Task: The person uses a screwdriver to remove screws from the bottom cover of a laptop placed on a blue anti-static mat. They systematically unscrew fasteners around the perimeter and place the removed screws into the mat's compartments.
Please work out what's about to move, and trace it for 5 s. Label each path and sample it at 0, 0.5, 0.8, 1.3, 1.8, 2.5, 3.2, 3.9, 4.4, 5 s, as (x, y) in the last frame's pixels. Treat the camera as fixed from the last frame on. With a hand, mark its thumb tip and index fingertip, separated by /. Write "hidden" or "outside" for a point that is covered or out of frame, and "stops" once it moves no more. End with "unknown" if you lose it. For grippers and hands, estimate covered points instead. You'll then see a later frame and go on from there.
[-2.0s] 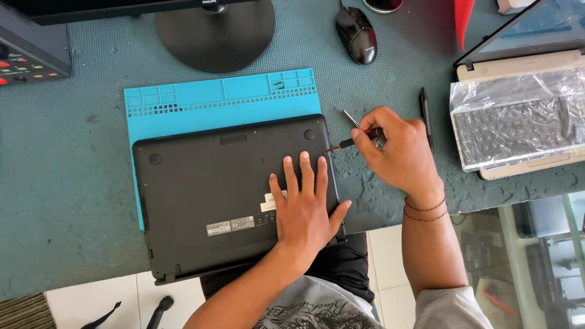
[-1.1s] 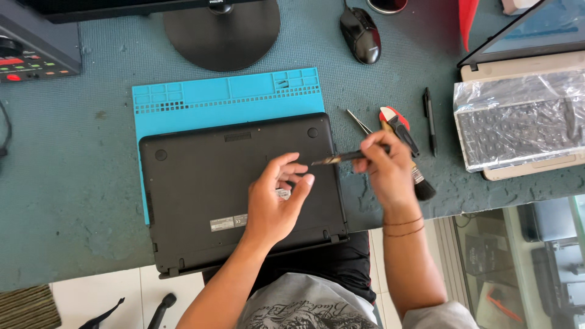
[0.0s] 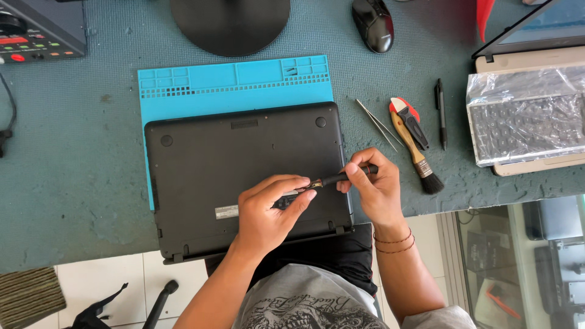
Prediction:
black and red precision screwdriver: (336, 178) (329, 181) (326, 181) (322, 185) (330, 167) (179, 157) (122, 153) (115, 157) stops
left hand: (312, 191)/(308, 183) (297, 194)/(297, 189) (296, 196)/(296, 191) (283, 193)/(282, 194) (281, 200)/(276, 188) (171, 189)/(147, 166) (166, 187)/(146, 169) (161, 185)/(141, 168) (167, 186)/(147, 166) (167, 187)/(146, 166)
right hand: (349, 163)/(350, 169) (339, 173)/(343, 174) (338, 167)/(338, 173) (311, 185)/(321, 180) (328, 167)/(344, 151) (180, 161)/(173, 140) (126, 158)/(103, 142) (105, 159)/(115, 150) (107, 169)/(115, 170) (117, 165)/(115, 154)

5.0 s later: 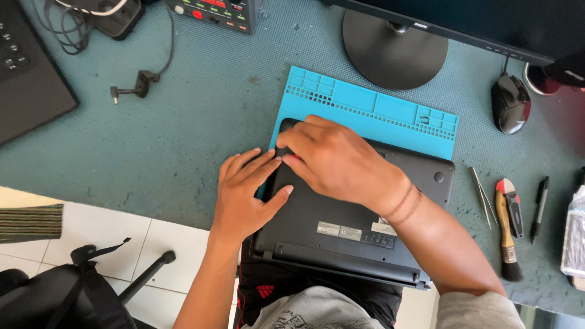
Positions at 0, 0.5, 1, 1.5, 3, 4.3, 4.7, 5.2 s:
black and red precision screwdriver: (284, 152) (287, 154) (291, 149) hidden (287, 158) (295, 152) (306, 143) (338, 141)
right hand: (284, 158)/(284, 146) (299, 163)/(286, 148) (282, 155)/(291, 137) (284, 161)/(276, 156) (294, 165)/(282, 151) (299, 157)/(288, 149) (308, 149)/(300, 135) (339, 143)/(342, 115)

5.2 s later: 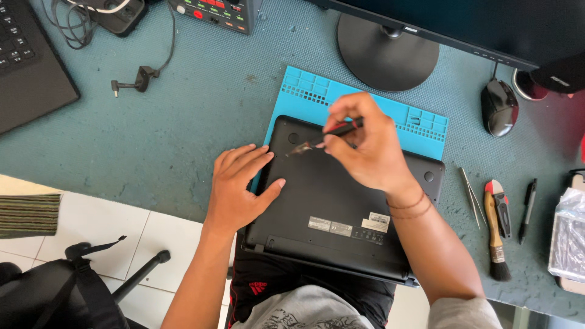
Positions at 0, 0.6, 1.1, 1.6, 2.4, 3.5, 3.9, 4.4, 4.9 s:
black and red precision screwdriver: (329, 136) (369, 191) (383, 211) (386, 221) (388, 182) (299, 106) (282, 116) (289, 106) (293, 115)
left hand: (282, 178)/(272, 155) (313, 200)/(314, 200) (354, 220)/(356, 216) (353, 226)/(354, 221) (311, 163)/(310, 138) (283, 137)/(288, 121) stops
right hand: (330, 138)/(333, 111) (376, 189)/(383, 175) (391, 208)/(397, 206) (391, 219)/(397, 218) (384, 188)/(400, 154) (290, 105)/(301, 97) (284, 111)/(289, 113) (287, 107)/(295, 104) (290, 117)/(293, 113)

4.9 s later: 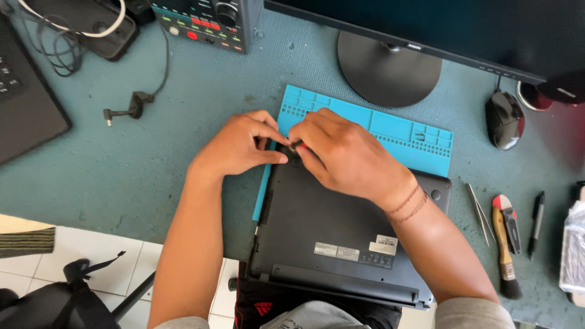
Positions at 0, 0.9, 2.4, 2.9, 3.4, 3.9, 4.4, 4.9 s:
black and red precision screwdriver: (297, 145) (301, 141) (302, 137) (308, 135) (306, 137) (308, 136) stops
right hand: (294, 147)/(297, 144) (292, 147)/(300, 133) (298, 135)/(297, 132) (299, 137)/(302, 128) (299, 136)/(295, 132) (297, 135)/(303, 128) (310, 143)/(297, 129) (301, 130)/(303, 131)

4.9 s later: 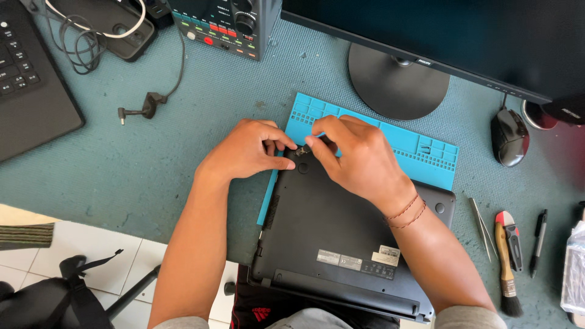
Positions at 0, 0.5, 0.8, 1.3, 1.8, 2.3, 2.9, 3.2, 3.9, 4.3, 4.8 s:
black and red precision screwdriver: (321, 142) (355, 143) (395, 178) (416, 197) (430, 200) (420, 201) (411, 195) (410, 197) (409, 200) (410, 198) (411, 196)
left hand: (291, 167)/(294, 149) (290, 167)/(293, 148) (339, 192)/(341, 174) (379, 205)/(381, 198) (400, 211)/(408, 209) (412, 226)/(422, 207) (390, 197)/(398, 192) (390, 203)/(397, 194) (383, 204)/(390, 201) (388, 203)/(394, 198) (387, 195)/(395, 190)
right hand: (312, 138)/(314, 139) (369, 129)/(372, 132) (418, 167)/(412, 174) (438, 188)/(432, 194) (452, 191)/(442, 195) (443, 188)/(432, 194) (428, 186)/(419, 191) (430, 189)/(420, 193) (423, 193)/(416, 198) (428, 191)/(419, 196) (429, 192)/(421, 194)

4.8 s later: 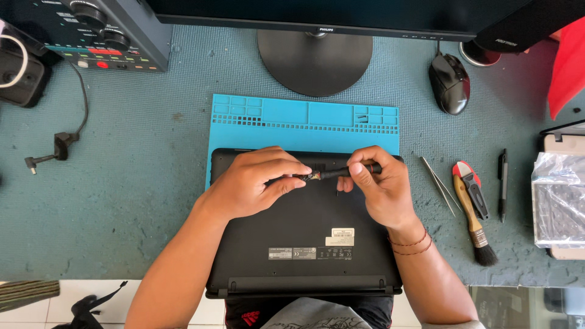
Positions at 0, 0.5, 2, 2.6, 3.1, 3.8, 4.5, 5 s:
black and red precision screwdriver: (339, 172) (340, 166) (287, 161) (289, 160) (291, 158) (291, 160) (300, 157) (293, 156)
left hand: (302, 179)/(308, 173) (299, 183)/(303, 164) (277, 182)/(284, 159) stops
right hand: (355, 163)/(349, 167) (357, 158)/(356, 155) (289, 153)/(298, 159) (292, 159)/(286, 153) (296, 164)/(286, 153) (290, 160)/(281, 154) (297, 157)/(300, 154) (293, 162)/(296, 153)

